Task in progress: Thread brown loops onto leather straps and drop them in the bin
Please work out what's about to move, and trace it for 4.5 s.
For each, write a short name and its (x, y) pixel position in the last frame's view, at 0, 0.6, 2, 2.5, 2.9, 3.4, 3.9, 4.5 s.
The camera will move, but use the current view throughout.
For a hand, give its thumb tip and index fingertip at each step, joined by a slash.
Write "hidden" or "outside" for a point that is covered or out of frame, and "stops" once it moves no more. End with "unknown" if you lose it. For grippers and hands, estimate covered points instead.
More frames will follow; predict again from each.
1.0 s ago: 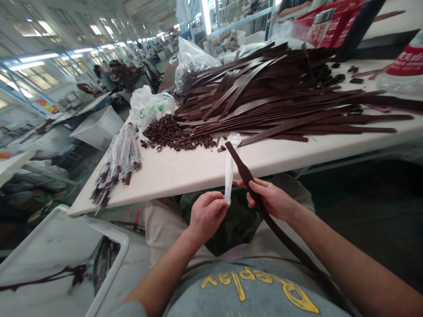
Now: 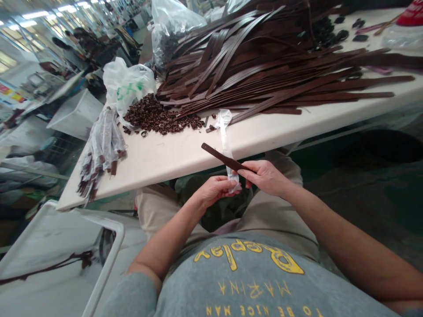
brown leather strap: (248, 171) (306, 224) (282, 213) (265, 190) (272, 205) (263, 194) (241, 189) (252, 192)
translucent plastic sleeve: (228, 154) (229, 157) (231, 159) (235, 158) (231, 158) (239, 158) (181, 149) (242, 180)
left hand: (239, 182)/(238, 185) (242, 166)/(243, 174) (246, 170)/(246, 175) (259, 179)/(258, 184) (253, 182)/(254, 183) (245, 157)/(247, 161) (257, 200)/(261, 194) (237, 170)/(239, 163)
right hand: (238, 171)/(233, 174) (298, 225)/(301, 242) (277, 214)/(279, 228) (258, 191)/(259, 204) unknown

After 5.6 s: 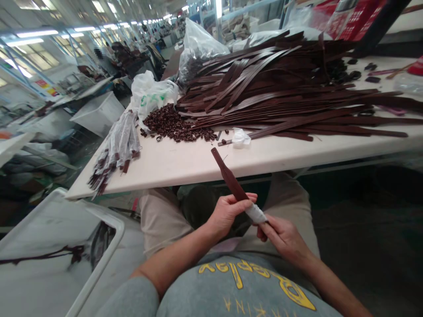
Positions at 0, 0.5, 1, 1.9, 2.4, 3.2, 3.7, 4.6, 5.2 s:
brown leather strap: (253, 211) (257, 215) (290, 232) (303, 233) (257, 216) (279, 216) (283, 218) (273, 206) (264, 211)
translucent plastic sleeve: (256, 214) (256, 213) (273, 220) (315, 237) (306, 233) (321, 237) (319, 240) (316, 225) (312, 224)
small brown loop: hidden hidden hidden hidden (225, 141) (225, 141) (225, 141) (231, 188) (239, 195)
left hand: (251, 199)/(253, 198) (245, 193)/(248, 193) (235, 192)/(235, 193) (247, 203)/(245, 216) (244, 205)/(244, 210) (242, 160)/(243, 158) (219, 141)/(223, 137) (229, 185)/(231, 183) (238, 192)/(238, 188)

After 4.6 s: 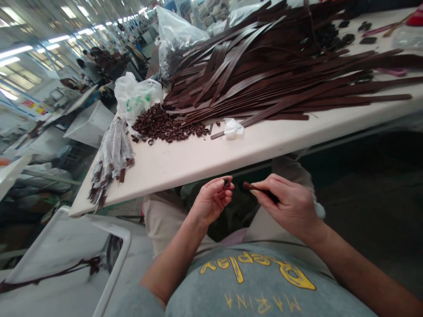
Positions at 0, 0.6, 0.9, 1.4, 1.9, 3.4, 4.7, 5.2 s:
brown leather strap: (272, 196) (264, 202) (265, 206) (265, 214) (261, 211) (258, 209) (258, 212) (251, 214)
translucent plastic sleeve: (319, 210) (315, 210) (316, 212) (321, 215) (320, 215) (328, 239) hidden hidden
small brown loop: (227, 183) (236, 190) (240, 194) (236, 193) (241, 197) (233, 197) (233, 199) (235, 205)
left hand: (225, 181)/(228, 178) (234, 187)/(235, 181) (237, 188)/(239, 185) (236, 190)/(237, 187) (243, 194)/(243, 191) (239, 203)/(233, 196) (235, 204)/(232, 196) (239, 211)/(236, 203)
right hand: (254, 189)/(253, 191) (249, 194)/(247, 194) (249, 199)/(247, 201) (252, 203)/(250, 205) (250, 202)/(250, 206) (251, 212)/(252, 208) (253, 218)/(250, 209) (251, 219)/(251, 223)

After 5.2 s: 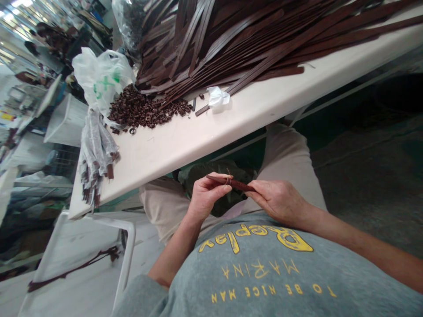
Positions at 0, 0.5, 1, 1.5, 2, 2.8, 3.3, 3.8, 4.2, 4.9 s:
brown leather strap: (246, 188) (245, 189) (242, 193) (235, 191) (234, 189) (53, 244) hidden hidden hidden hidden
translucent plastic sleeve: hidden hidden hidden hidden (239, 188) (53, 244) hidden hidden hidden hidden
small brown loop: (229, 181) (233, 184) (221, 185) (242, 191) (202, 177) (114, 219) hidden hidden hidden hidden
brown leather strap: (271, 60) (271, 60) (271, 60) (271, 60) (271, 60) hidden hidden (283, 61) (282, 65) (285, 174)
left hand: (232, 186)/(229, 179) (229, 187)/(230, 180) (220, 187)/(221, 180) (241, 197)/(240, 189) (197, 178)/(202, 168) outside unknown
right hand: (246, 192)/(247, 195) (240, 193)/(239, 193) (244, 198)/(243, 203) (241, 198)/(241, 203) (259, 203)/(265, 208) unknown

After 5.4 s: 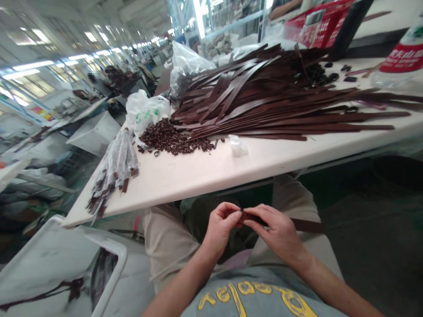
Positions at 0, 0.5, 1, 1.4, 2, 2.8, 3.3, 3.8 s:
brown leather strap: (296, 225) (298, 228) (302, 222) (283, 219) (282, 201) (260, 213) (255, 210) (246, 214)
small brown loop: hidden hidden hidden hidden (214, 172) (231, 204) (233, 204) (233, 210)
left hand: (243, 211)/(238, 211) (246, 224)/(246, 216) (237, 203)/(238, 197) (204, 150)/(204, 144) (214, 173)/(215, 169) (235, 212)/(234, 200) (235, 210)/(235, 202) (239, 217)/(237, 208)
right hand: (245, 217)/(242, 212) (252, 222)/(248, 222) (257, 214)/(254, 217) (269, 213)/(266, 213) (264, 198)/(261, 197) (245, 208)/(242, 211) (241, 209)/(238, 210) (242, 216)/(248, 224)

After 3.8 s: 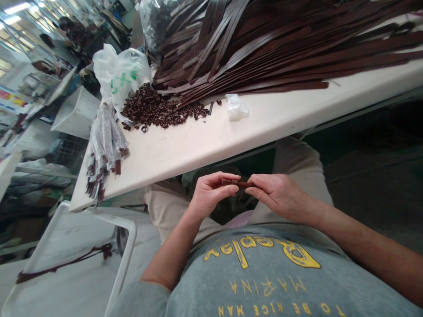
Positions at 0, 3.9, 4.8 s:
brown leather strap: (250, 185) (289, 184) (313, 183)
translucent plastic sleeve: (235, 107) (235, 107) (227, 119)
left hand: (241, 189)/(240, 179) (191, 118)/(192, 123) (211, 137)/(218, 134)
right hand: (245, 187)/(251, 194) (283, 187)/(279, 197) (308, 170)/(291, 177)

